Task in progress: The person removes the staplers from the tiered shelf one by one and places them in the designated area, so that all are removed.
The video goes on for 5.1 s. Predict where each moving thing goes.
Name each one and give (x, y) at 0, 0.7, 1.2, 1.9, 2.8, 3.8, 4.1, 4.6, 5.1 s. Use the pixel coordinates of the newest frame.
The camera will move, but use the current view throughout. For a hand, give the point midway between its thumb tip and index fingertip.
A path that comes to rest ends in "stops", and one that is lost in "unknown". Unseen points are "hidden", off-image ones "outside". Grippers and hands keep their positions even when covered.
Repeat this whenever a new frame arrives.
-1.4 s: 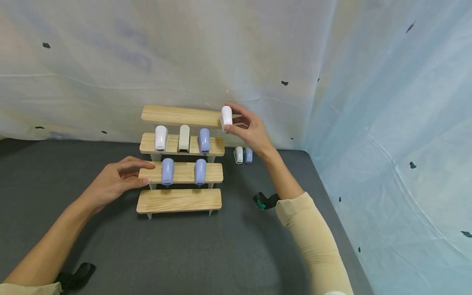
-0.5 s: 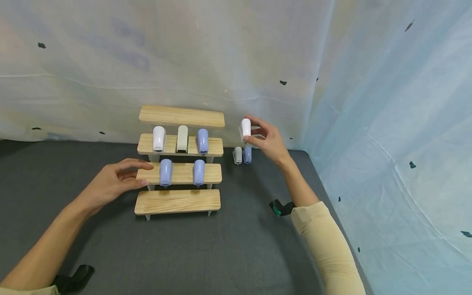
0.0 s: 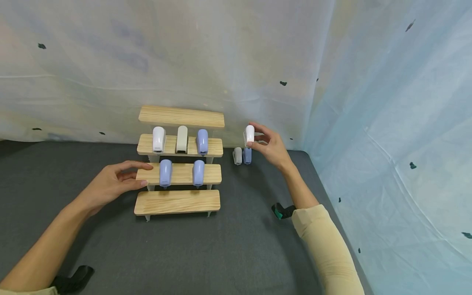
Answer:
white mini stapler: (249, 135) (252, 142) (255, 145) (258, 151) stops
right hand: (246, 134) (249, 141) (252, 145) (255, 151) (254, 154) (256, 153) (258, 151) stops

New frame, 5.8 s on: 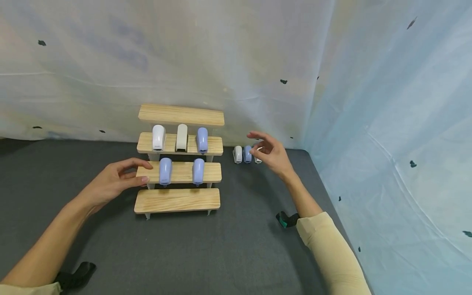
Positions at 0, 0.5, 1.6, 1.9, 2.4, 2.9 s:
right hand: (248, 143) (241, 142) (213, 141) (209, 140) (201, 139) (198, 140)

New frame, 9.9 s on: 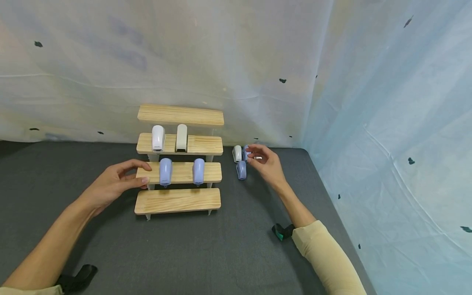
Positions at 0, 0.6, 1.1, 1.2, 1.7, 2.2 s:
right hand: (245, 154) (239, 149) (235, 145) (234, 143) (220, 138) (203, 135)

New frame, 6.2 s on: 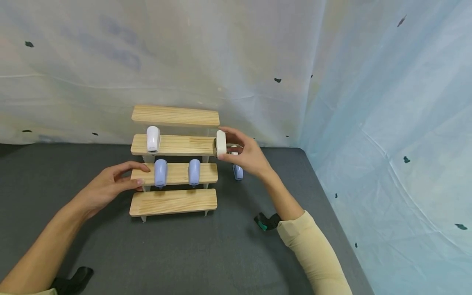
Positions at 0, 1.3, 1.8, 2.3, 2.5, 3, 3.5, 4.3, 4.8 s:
cream mini stapler: (221, 143) (242, 152) (248, 156) (250, 161) (251, 164) (250, 167) (249, 169) stops
right hand: (216, 142) (238, 151) (244, 155) (248, 161) (248, 163) (247, 166) (246, 168) (246, 169) (251, 163)

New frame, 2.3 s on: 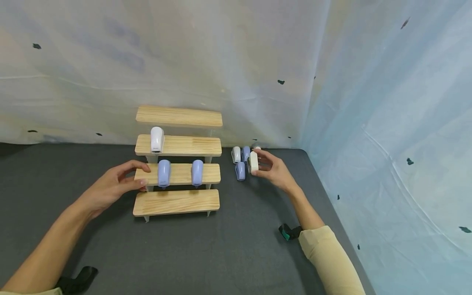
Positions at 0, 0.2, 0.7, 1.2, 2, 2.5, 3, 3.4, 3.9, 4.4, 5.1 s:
cream mini stapler: (253, 162) (254, 164) (253, 168) (252, 170) (252, 170) (252, 172) (252, 172) (252, 172) (252, 172) (252, 172) hidden
right hand: (250, 162) (250, 163) (250, 167) (249, 169) (248, 169) (253, 164) (252, 159) (249, 155) (237, 150) (226, 147) (204, 146)

